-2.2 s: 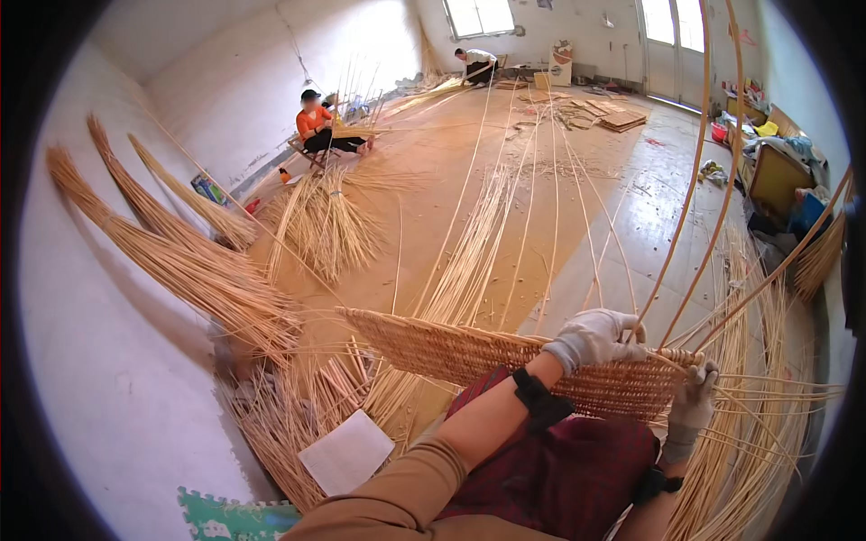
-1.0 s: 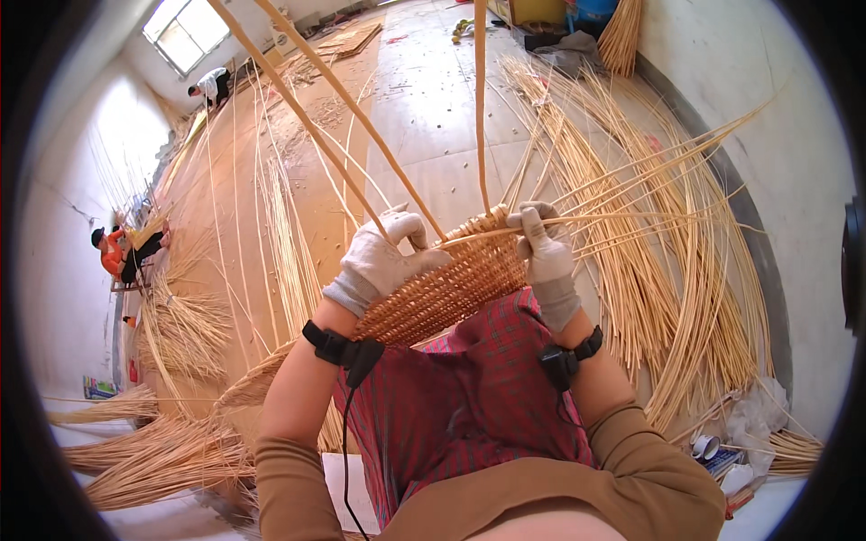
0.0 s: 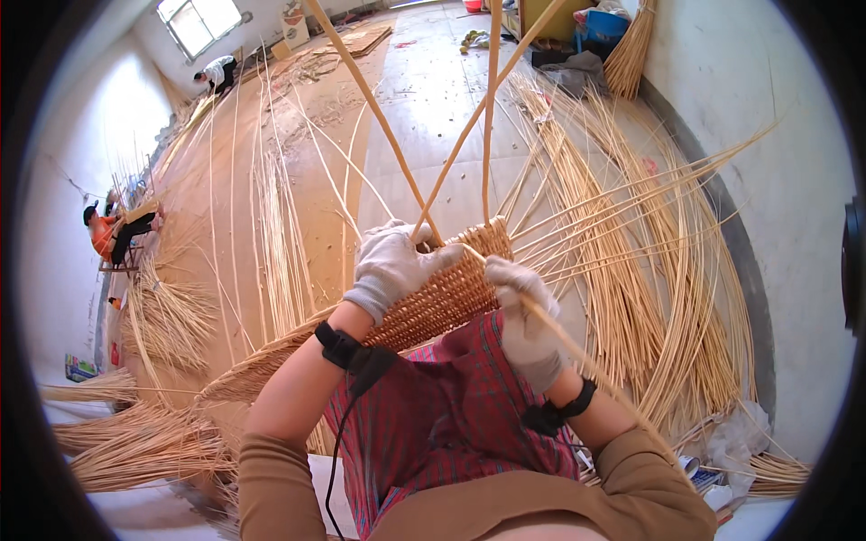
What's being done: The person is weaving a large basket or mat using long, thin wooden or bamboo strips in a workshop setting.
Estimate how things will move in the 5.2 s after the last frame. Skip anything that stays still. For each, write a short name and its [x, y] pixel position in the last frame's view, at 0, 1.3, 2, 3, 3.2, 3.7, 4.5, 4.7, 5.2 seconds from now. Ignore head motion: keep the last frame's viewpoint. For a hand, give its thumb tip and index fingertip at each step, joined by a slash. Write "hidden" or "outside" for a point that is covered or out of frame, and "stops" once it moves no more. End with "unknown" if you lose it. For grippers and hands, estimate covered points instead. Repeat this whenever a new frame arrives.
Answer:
woven wicker panel: [413, 308] [425, 299] [444, 290] [426, 301] [424, 305] [359, 331] [339, 336] [336, 337] [310, 362]
left hand: [459, 252]/[429, 245] [450, 255]/[436, 226] [468, 242]/[456, 232] [474, 241]/[468, 226] [480, 243]/[475, 221] [475, 241]/[476, 222] [507, 237]/[492, 216] [502, 240]/[487, 223] [479, 262]/[460, 247]
right hand: [503, 276]/[495, 265] [467, 199]/[469, 192] [505, 222]/[521, 222] [535, 198]/[526, 205] [462, 163]/[468, 187] [495, 172]/[482, 169] [566, 191]/[557, 182] [564, 193]/[553, 186] [569, 222]/[550, 216]

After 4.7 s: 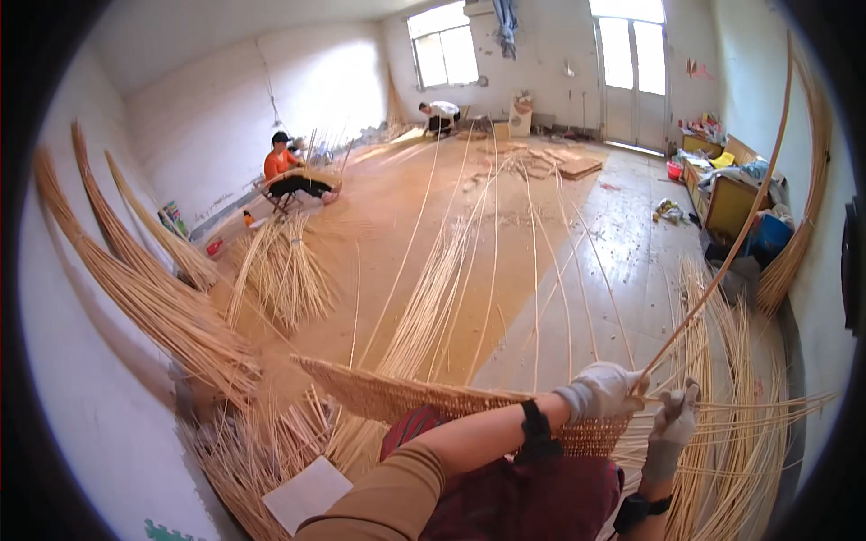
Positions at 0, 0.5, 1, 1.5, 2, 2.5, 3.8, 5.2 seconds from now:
woven wicker panel: [467, 406] [447, 412] [457, 414] [450, 413] [455, 415] [438, 414] stops
left hand: [639, 404]/[635, 388] [624, 412]/[618, 396] [623, 410]/[622, 393] [628, 408]/[624, 391] [630, 411]/[622, 393] [630, 412]/[620, 395] [627, 421]/[618, 396] [620, 418]/[615, 396]
right hand: [694, 388]/[689, 379] [689, 411]/[679, 402] [599, 510]/[612, 516] outside [564, 473]/[569, 488] stops

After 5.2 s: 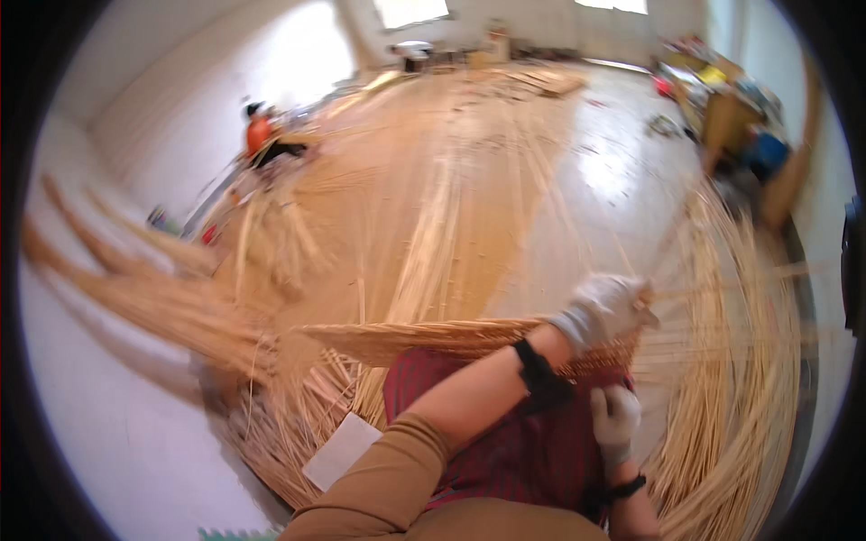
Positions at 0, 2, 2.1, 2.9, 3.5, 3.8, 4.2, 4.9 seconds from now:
woven wicker panel: [467, 338] [588, 339] [589, 339] [589, 347] [591, 347] [592, 349] [595, 346] [614, 347]
short wooden stick: hidden [614, 466] [619, 466] [672, 435] [658, 435] [657, 434] [664, 424] [646, 228]
left hand: [649, 323]/[640, 301] [618, 273]/[616, 265] [619, 274]/[618, 265] [633, 286]/[629, 274] [635, 291]/[631, 278] [637, 292]/[632, 279] [630, 292]/[632, 285] [645, 317]/[650, 288]
right hand: [597, 393]/[603, 405] [612, 466]/[614, 467] [618, 463]/[619, 464] [690, 434]/[685, 426] [680, 429]/[673, 429] [677, 425]/[670, 432] [655, 422]/[653, 420] [643, 217]/[630, 224]

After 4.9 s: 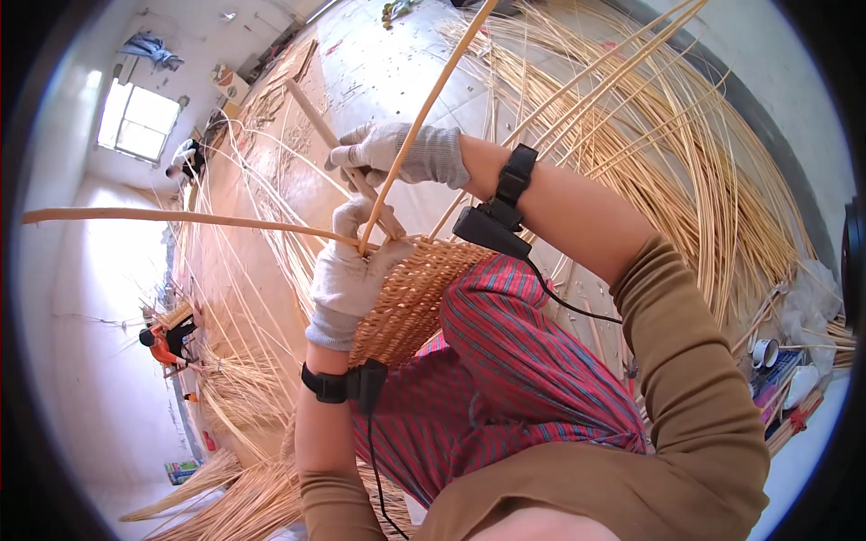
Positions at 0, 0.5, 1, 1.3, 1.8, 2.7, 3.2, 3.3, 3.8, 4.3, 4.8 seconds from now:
woven wicker panel: [403, 300] [407, 295] [411, 290] [406, 291] [406, 288] [404, 279] [393, 296] [391, 300] [389, 312] [388, 312] [400, 310]
short wooden stick: [345, 160] [359, 176] [352, 160] [349, 159] [347, 162] [357, 171] [361, 176] [358, 176] hidden hidden hidden
left hand: [408, 242]/[386, 212] [416, 244]/[396, 208] [410, 244]/[396, 211] [409, 243]/[394, 207] [411, 241]/[396, 208] [401, 224]/[397, 235] [408, 242]/[408, 222] [413, 257]/[414, 224] [409, 231]/[402, 221] [408, 230]/[399, 222] [414, 229]/[407, 222]
right hand: [326, 161]/[331, 173] [344, 168]/[346, 185] [478, 74]/[407, 92] [501, 115]/[474, 138] [489, 104]/[464, 130] [564, 115]/[532, 122] [485, 236]/[464, 243] [484, 238]/[464, 246] [453, 263]/[453, 268] [428, 237]/[441, 241] [474, 278]/[466, 277]

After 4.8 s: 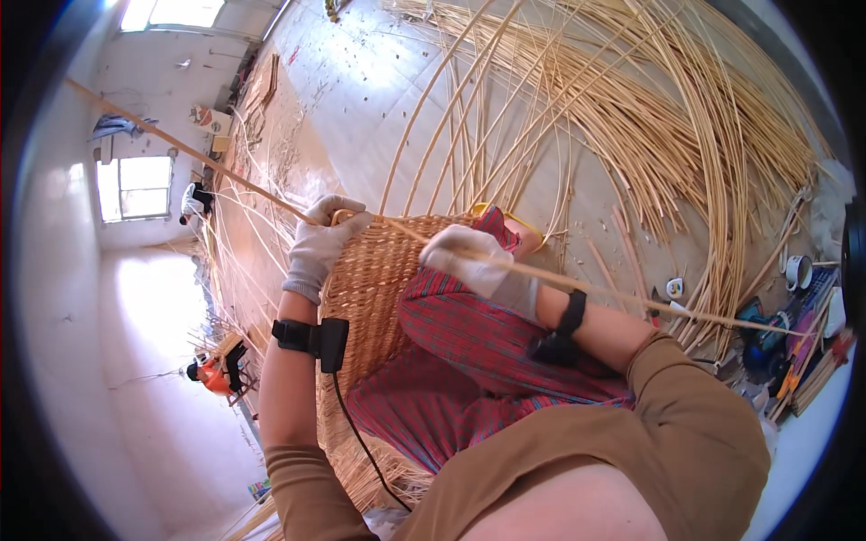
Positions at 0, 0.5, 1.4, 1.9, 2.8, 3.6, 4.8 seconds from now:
woven wicker panel: [368, 298] [370, 286] [365, 288] [357, 307] [368, 298] [375, 296] [289, 399]
left hand: [367, 219]/[360, 214] [373, 220]/[366, 216] [372, 228]/[373, 200] [368, 237]/[374, 209] [372, 234]/[371, 197] [381, 207]/[377, 210] [196, 396]/[192, 396]
right hand: [426, 253]/[423, 252] [397, 213]/[407, 193] [372, 226]/[347, 214] [377, 239]/[365, 232] [438, 237]/[437, 238] [440, 230]/[444, 233] [358, 266]/[346, 193]

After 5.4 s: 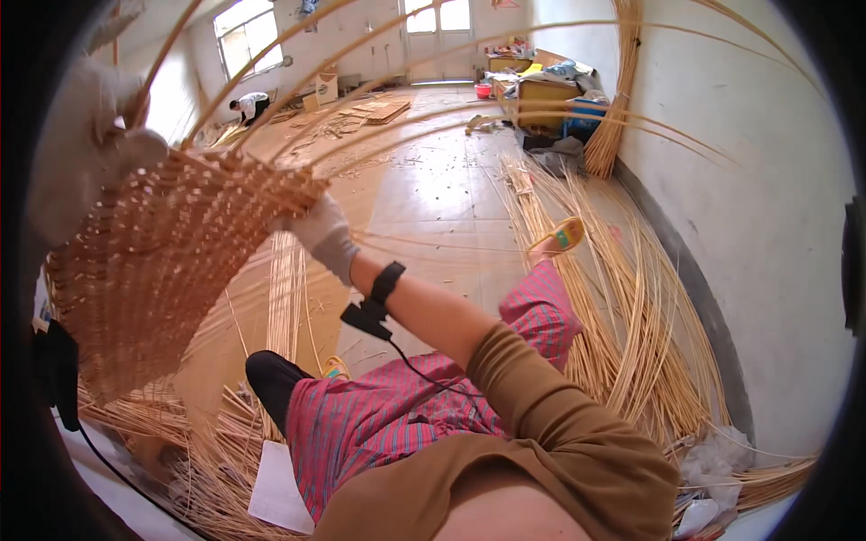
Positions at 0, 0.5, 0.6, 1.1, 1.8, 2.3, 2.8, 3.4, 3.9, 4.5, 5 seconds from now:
woven wicker panel: [156, 257] [149, 171] [163, 160] [186, 134] [266, 281] [256, 285] [238, 301] [218, 297] [227, 312] [235, 311] [224, 302]
right hand: [272, 218]/[282, 184] outside outside unknown

